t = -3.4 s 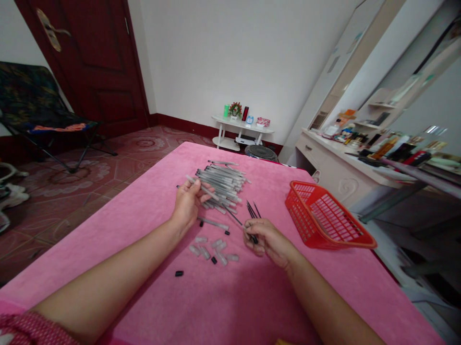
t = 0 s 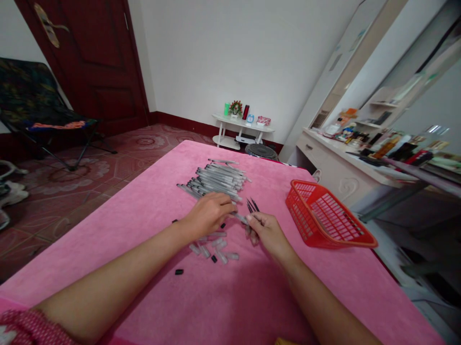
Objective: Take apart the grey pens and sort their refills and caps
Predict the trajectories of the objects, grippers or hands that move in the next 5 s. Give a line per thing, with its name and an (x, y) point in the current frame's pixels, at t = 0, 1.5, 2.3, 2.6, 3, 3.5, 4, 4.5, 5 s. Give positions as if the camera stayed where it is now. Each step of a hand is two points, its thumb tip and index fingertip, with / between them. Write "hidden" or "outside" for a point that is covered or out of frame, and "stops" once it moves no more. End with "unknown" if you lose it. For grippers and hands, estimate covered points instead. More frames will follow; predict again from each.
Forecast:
grey translucent pen barrel: (234, 216) (223, 199) (228, 205) stops
clear pen cap: (245, 220) (234, 251) stops
left hand: (230, 215)/(240, 213) (223, 192)/(219, 188) (230, 202)/(226, 199) stops
right hand: (246, 214)/(247, 230) (244, 216)/(237, 222) (242, 217)/(241, 227) (240, 218)/(241, 224) (241, 217)/(241, 227) (238, 222)/(241, 226) (239, 221)/(239, 224) (239, 220)/(238, 229) (238, 225)/(239, 229)

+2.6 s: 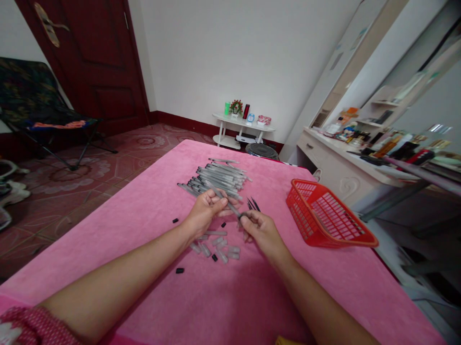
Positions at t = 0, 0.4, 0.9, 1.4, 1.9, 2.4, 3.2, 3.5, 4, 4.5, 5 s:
grey translucent pen barrel: (229, 205) (229, 205) (230, 205) (230, 206) (230, 207) (229, 206) (217, 194) (216, 193) stops
small black pen end piece: (242, 218) (242, 219) (243, 219) (242, 217) (241, 221) (241, 221) (232, 242) stops
left hand: (231, 201)/(226, 198) (231, 202)/(227, 199) (231, 203)/(228, 200) (231, 203)/(228, 200) (231, 202)/(227, 200) (230, 202)/(227, 199) (224, 194)/(221, 194) (221, 193)/(219, 193) stops
right hand: (241, 217)/(241, 223) (242, 216)/(242, 227) (238, 221)/(242, 225) (240, 220)/(239, 224) (240, 219)/(239, 228) (238, 224)/(239, 228) (234, 238)/(233, 248) stops

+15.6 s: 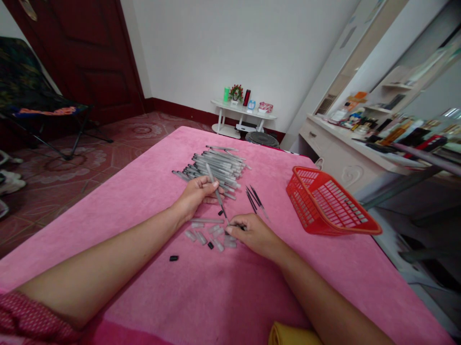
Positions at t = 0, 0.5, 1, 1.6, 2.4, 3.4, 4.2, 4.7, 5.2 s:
grey translucent pen barrel: (214, 183) (214, 183) (214, 184) (214, 184) (215, 184) (216, 186) (218, 187) (219, 188) (222, 192)
left hand: (221, 184)/(219, 185) (221, 183)/(219, 185) (221, 184)/(219, 185) (221, 184)/(219, 185) (222, 185)/(220, 187) (224, 186)/(221, 188) (226, 187)/(222, 189) (227, 189)/(223, 190) (230, 193)/(226, 194)

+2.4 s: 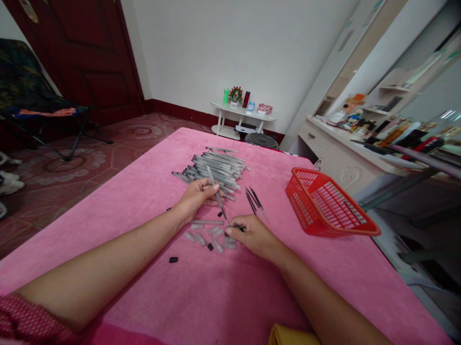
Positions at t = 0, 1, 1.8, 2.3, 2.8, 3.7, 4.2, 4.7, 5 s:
grey translucent pen barrel: (215, 186) (216, 187) (217, 188) (219, 190) (221, 193) (222, 194) (220, 192) (210, 185) (203, 180)
black ink refill: (223, 210) (224, 211) (224, 211) (225, 213) (226, 215) (227, 216) (229, 217) (247, 208) (263, 206)
small black pen end piece: (227, 234) (227, 234) (227, 233) (227, 234) (226, 233) (227, 233) (230, 236) (265, 227) (271, 216)
left hand: (222, 187)/(219, 188) (223, 187)/(221, 189) (226, 189)/(222, 191) (227, 190)/(223, 192) (230, 194)/(226, 195) (230, 196)/(227, 196) (227, 193)/(224, 195) (216, 181)/(213, 185) (210, 177)/(208, 179)
right hand: (228, 230)/(229, 239) (228, 230)/(229, 238) (228, 231)/(230, 239) (228, 231)/(230, 239) (228, 231)/(231, 239) (228, 230)/(232, 239) (231, 234)/(237, 242) (267, 224)/(270, 232) (275, 212)/(274, 219)

